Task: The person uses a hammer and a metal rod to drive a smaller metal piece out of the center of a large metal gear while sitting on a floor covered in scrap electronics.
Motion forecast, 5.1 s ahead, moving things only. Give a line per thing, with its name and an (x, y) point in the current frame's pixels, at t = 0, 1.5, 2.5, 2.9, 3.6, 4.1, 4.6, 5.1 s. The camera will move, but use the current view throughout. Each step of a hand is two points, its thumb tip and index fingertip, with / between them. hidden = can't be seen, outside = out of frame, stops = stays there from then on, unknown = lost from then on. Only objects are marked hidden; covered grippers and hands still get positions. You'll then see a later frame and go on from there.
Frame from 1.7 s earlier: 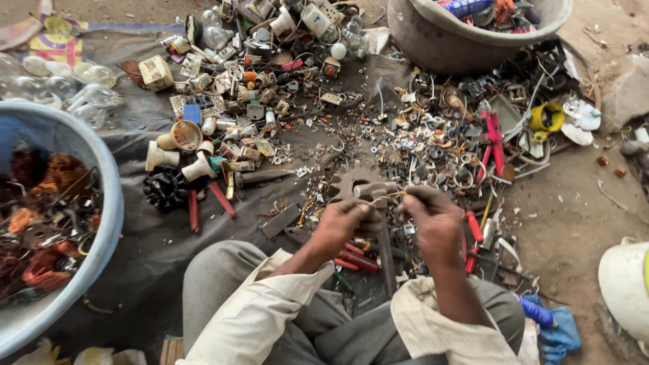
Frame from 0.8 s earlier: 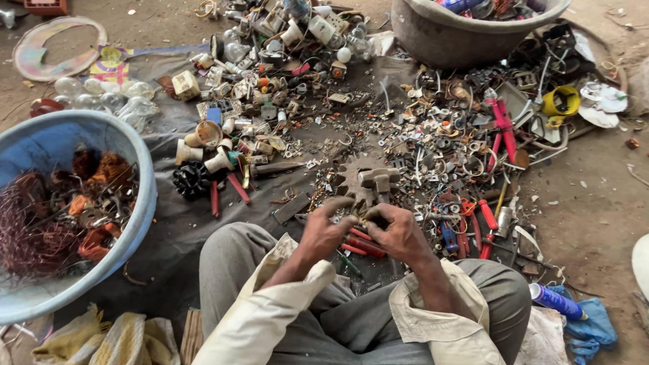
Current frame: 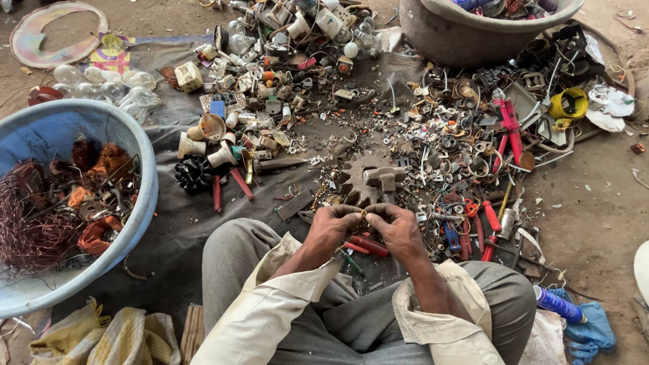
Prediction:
metal hammer: (388, 197) (374, 194) (380, 185) (382, 185) (382, 186) (379, 189) (387, 186) (374, 197)
thin brass wire piece: (364, 215) (347, 185) stops
left hand: (358, 214)/(364, 215) (344, 189)/(344, 190) (348, 191)/(353, 181) (343, 187)/(343, 180) (342, 193)/(338, 184) (340, 194)/(340, 183) (342, 187)/(342, 182) (347, 191)/(339, 186)
right hand: (369, 217)/(366, 212) (372, 206)/(385, 191) (375, 199)/(390, 185) (377, 201)/(389, 189) (377, 200)/(389, 188) (375, 204)/(386, 196) (380, 200)/(394, 189) (373, 207)/(383, 195)

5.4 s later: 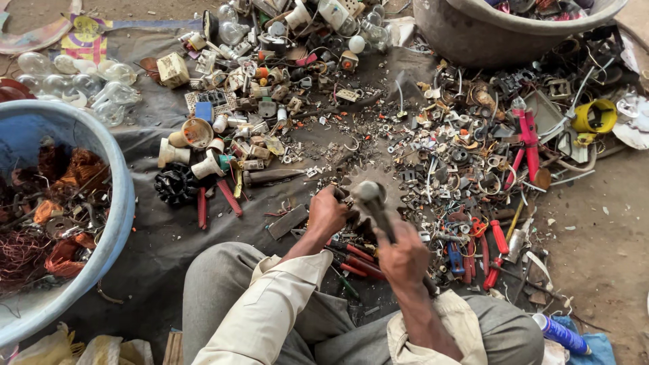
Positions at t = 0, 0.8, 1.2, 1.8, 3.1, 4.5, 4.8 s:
left hand: (348, 207)/(342, 199) (349, 206)/(343, 198) (357, 208)/(349, 192) (339, 207)/(340, 202) (334, 199)/(329, 197) (337, 201)/(336, 191) (339, 202)/(336, 191)

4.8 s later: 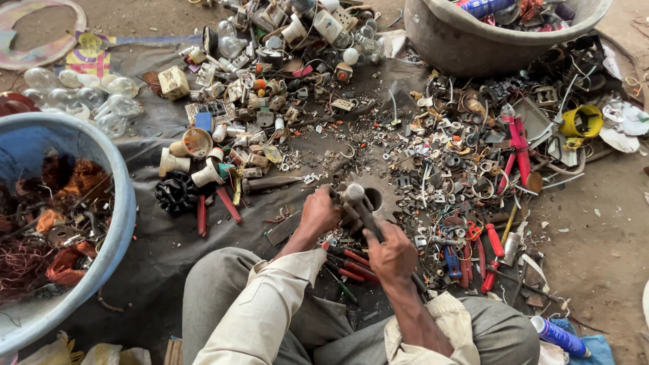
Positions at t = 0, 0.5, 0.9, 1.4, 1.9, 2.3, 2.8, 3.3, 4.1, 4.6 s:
metal hammer: (369, 221) (380, 219) (371, 226) (382, 244) (380, 267) stops
thin brass wire piece: hidden (334, 207) (334, 210) (341, 199) (355, 239) (367, 253) (341, 269) (354, 273) hidden hidden
left hand: (336, 208)/(333, 197) (315, 209)/(317, 200) (315, 210)/(316, 201) (327, 197)/(331, 190) (341, 242)/(357, 230) (356, 257)/(363, 248) (319, 236)/(347, 253) (316, 237)/(338, 229) (317, 221)/(316, 218) (345, 216)/(347, 213)
right hand: (368, 230)/(378, 219) (376, 231)/(386, 225) (370, 234)/(381, 226) (375, 244)/(385, 235) (356, 245)/(351, 226) (374, 240)/(362, 234) (357, 272)/(347, 257) (380, 253)/(359, 256) (444, 177)/(444, 167) (379, 237)/(375, 223)

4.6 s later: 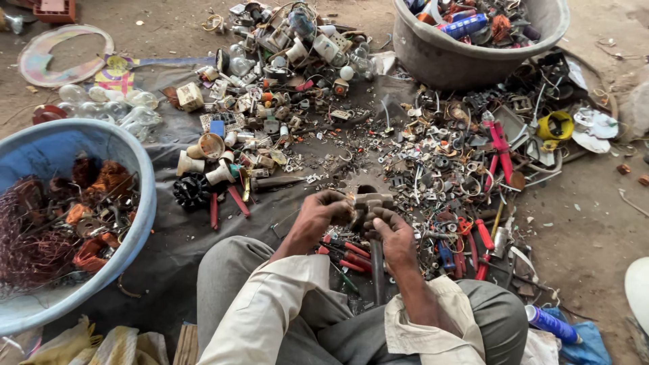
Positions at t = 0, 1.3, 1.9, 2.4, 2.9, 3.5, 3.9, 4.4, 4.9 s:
metal hammer: (376, 238) (376, 238) (373, 224) (390, 197) (368, 207) (363, 208) (361, 206) (365, 205) (371, 206)
small brass chain-like strip: (351, 201) (353, 214) (344, 189) (348, 198) (343, 201) stops
left hand: (344, 203)/(345, 201) (343, 204)/(348, 218) (341, 199)/(344, 195) (336, 199)/(337, 199) (338, 202)/(338, 203) (335, 203)/(336, 203) (328, 204)/(331, 205) stops
right hand: (375, 221)/(371, 210) (361, 216)/(360, 210) (368, 235)/(371, 231) (381, 224)/(387, 219) (368, 231)/(376, 215) (364, 228)/(374, 210) (365, 228)/(375, 215) (368, 227)/(378, 215) (372, 227)/(384, 213)

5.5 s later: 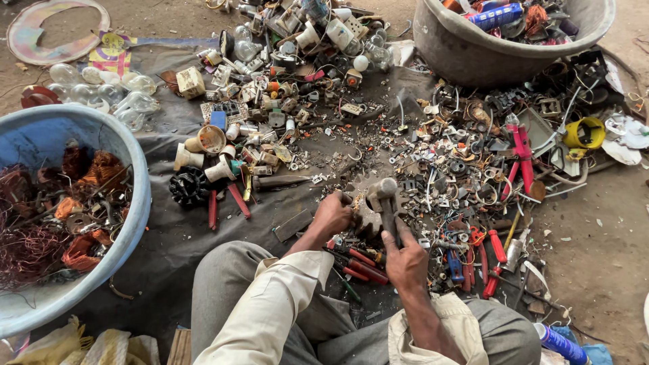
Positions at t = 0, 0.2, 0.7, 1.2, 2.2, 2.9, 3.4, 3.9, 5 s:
metal hammer: (388, 214) (380, 218) (381, 215) (386, 214) (377, 222) (394, 213) (398, 216) (394, 213) (376, 215)
left hand: (348, 209)/(350, 204) (349, 210)/(348, 206) (349, 202)/(349, 202) (353, 205)/(352, 200) (348, 210)/(343, 204) (356, 204)/(355, 202) (358, 199)/(358, 198) (359, 197)/(359, 198) (352, 200)/(354, 199)
right hand: (385, 234)/(399, 219) (378, 240)/(391, 224) (382, 237)/(394, 224) (382, 234)/(395, 219) (378, 242)/(388, 228) (389, 234)/(401, 219) (394, 233)/(402, 220) (391, 236)/(402, 221) (378, 234)/(388, 218)

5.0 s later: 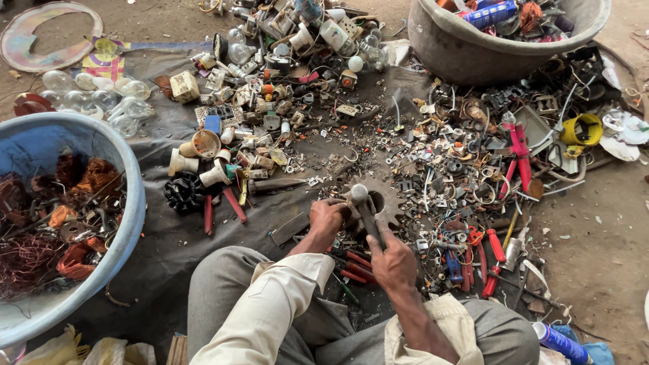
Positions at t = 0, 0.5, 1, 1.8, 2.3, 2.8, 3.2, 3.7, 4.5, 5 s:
metal hammer: (369, 219) (380, 215) (387, 215) (377, 219) (373, 218) (377, 220) (393, 234) (388, 243) stops
small brass chain-like strip: (349, 201) (352, 199) (355, 199) (356, 202) (351, 201) (354, 202) (352, 198) (358, 189) (349, 183) hidden
left hand: (346, 203)/(347, 203) (346, 203)/(348, 200) (350, 206)/(349, 203) (350, 207)/(351, 204) (346, 207)/(350, 202) (347, 207)/(351, 205) (347, 202)/(347, 201) (347, 195)/(353, 188) (349, 185)/(351, 178) (353, 189)/(355, 187)
right hand: (371, 238)/(381, 222) (379, 239)/(389, 225) (384, 237)/(395, 222) (377, 239)/(389, 226) (375, 239)/(384, 226) (380, 240)/(389, 227) (382, 243)/(390, 239) (384, 212)/(391, 201) (360, 181)/(358, 180) (410, 166)/(409, 166)

